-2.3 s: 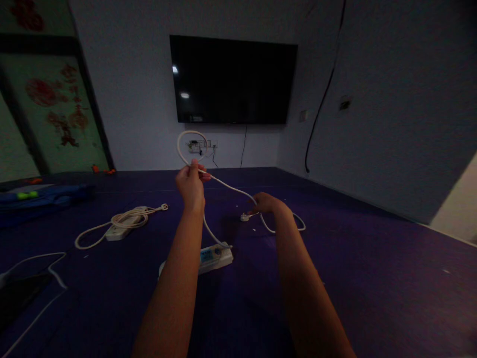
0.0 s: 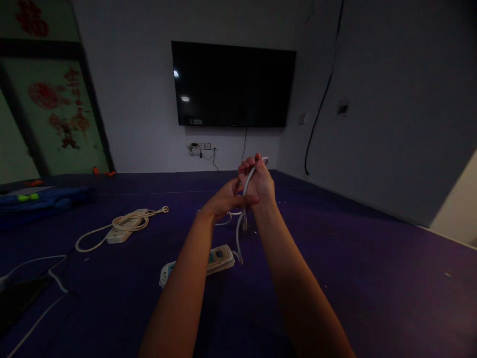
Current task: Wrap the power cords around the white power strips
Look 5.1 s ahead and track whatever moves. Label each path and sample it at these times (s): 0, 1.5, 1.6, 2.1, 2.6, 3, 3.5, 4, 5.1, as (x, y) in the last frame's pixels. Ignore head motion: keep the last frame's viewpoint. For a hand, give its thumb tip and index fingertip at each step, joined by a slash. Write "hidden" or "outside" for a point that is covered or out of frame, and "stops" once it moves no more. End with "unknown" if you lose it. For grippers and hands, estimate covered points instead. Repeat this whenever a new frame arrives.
white power strip with blue sockets and cord: (200, 265) (203, 273) (203, 271) (198, 262) (240, 238) (281, 229) (283, 228) (287, 231) (260, 234)
left hand: (261, 202)/(258, 178) (198, 174)/(194, 164) (196, 174)/(191, 164) (177, 166)/(164, 158) (165, 174)/(142, 169) (151, 178)/(120, 172) unknown
right hand: (257, 156)/(251, 154) (216, 218)/(211, 221) (220, 235)/(209, 229) (207, 217)/(213, 224) (242, 190)/(250, 192) (338, 177)/(328, 179) (345, 184)/(327, 187) (368, 199)/(342, 201) (231, 176)/(232, 191)

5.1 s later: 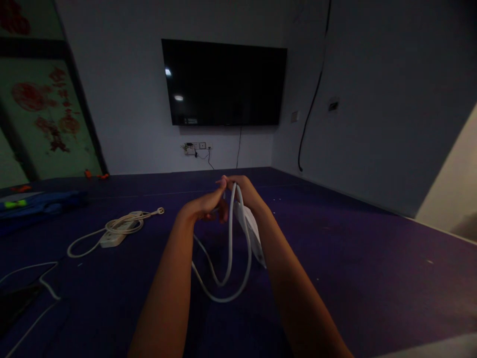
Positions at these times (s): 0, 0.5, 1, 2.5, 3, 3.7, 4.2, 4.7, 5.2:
white power strip with blue sockets and cord: (252, 232) (245, 235) (254, 231) (271, 235) (254, 233) (249, 237) (244, 242) (225, 236) (208, 231)
left hand: (227, 179)/(225, 218) (222, 176)/(219, 197) (222, 214)/(217, 217) (173, 182)/(180, 184) (243, 199)/(222, 212) (238, 198)/(218, 205) (218, 179)/(212, 191) (210, 181)/(205, 190) (201, 178)/(202, 190)
right hand: (222, 176)/(224, 191) (215, 181)/(221, 194) (256, 168)/(251, 180) (284, 172)/(281, 179) (233, 174)/(232, 179) (218, 198)/(213, 191) (230, 180)/(222, 180) (225, 193)/(221, 185) (213, 187)/(213, 181)

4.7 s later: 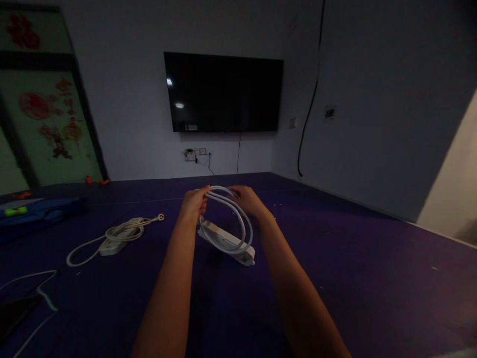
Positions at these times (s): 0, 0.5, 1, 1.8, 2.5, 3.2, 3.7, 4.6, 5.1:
white power strip with blue sockets and cord: (227, 243) (209, 237) (206, 241) (208, 244) stops
left hand: (211, 186)/(206, 196) (202, 183)/(203, 196) (190, 185)/(194, 188) (203, 188)/(199, 192) (205, 185)/(202, 191) (203, 188)/(219, 205) (199, 189)/(200, 211) (221, 196)/(221, 173) (207, 195)/(199, 191)
right hand: (226, 199)/(222, 191) (214, 193)/(214, 186) (215, 198)/(205, 185) (220, 199)/(218, 194) (224, 211)/(215, 204) (239, 189)/(231, 183) (234, 184)/(231, 187) (226, 177)/(217, 175) (248, 154)/(239, 148)

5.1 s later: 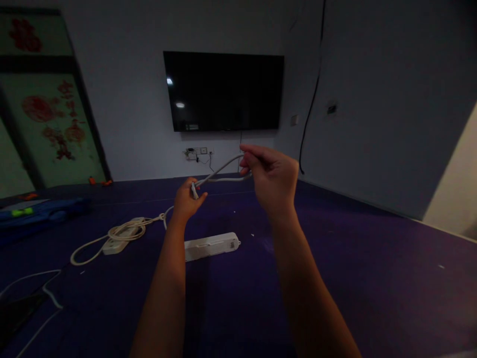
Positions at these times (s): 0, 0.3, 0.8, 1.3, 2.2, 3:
left hand: (207, 195)/(199, 191) (212, 195)/(201, 191) (222, 219)/(218, 190) (234, 242)/(237, 235) (166, 192)/(163, 201) (177, 233)/(172, 237)
right hand: (246, 153)/(236, 147) (249, 150)/(238, 142) (268, 137)/(253, 125) (282, 141)/(276, 117) (237, 221)/(236, 222) (221, 224)/(226, 222)

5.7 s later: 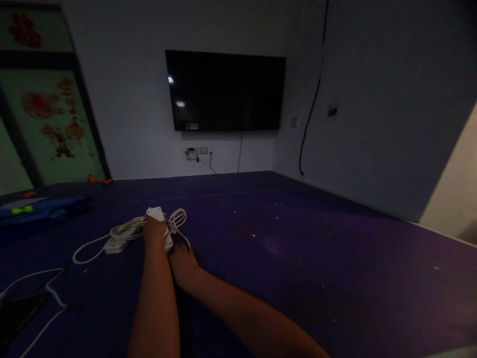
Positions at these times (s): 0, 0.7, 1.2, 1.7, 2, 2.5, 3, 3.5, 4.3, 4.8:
white power strip with blue sockets and cord: (160, 229) (155, 223) (148, 225) stops
left hand: (167, 220)/(149, 214) (167, 222)/(148, 214) (160, 213)/(146, 216) (226, 198)/(220, 190) (247, 283)/(248, 251) (242, 278)/(247, 251) (241, 278)/(247, 251) unknown
right hand: (173, 262)/(170, 258) (161, 258)/(159, 256) (225, 252)/(220, 249) (237, 252)/(243, 258) (240, 264)/(241, 265) (239, 264)/(238, 263) stops

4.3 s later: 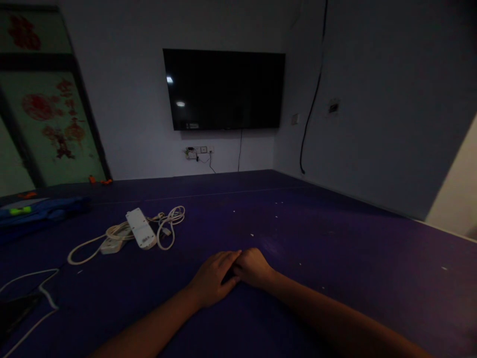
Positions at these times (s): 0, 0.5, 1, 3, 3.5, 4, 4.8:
white power strip with blue sockets and cord: (141, 229) (141, 229) (141, 229) hidden hidden hidden (172, 215)

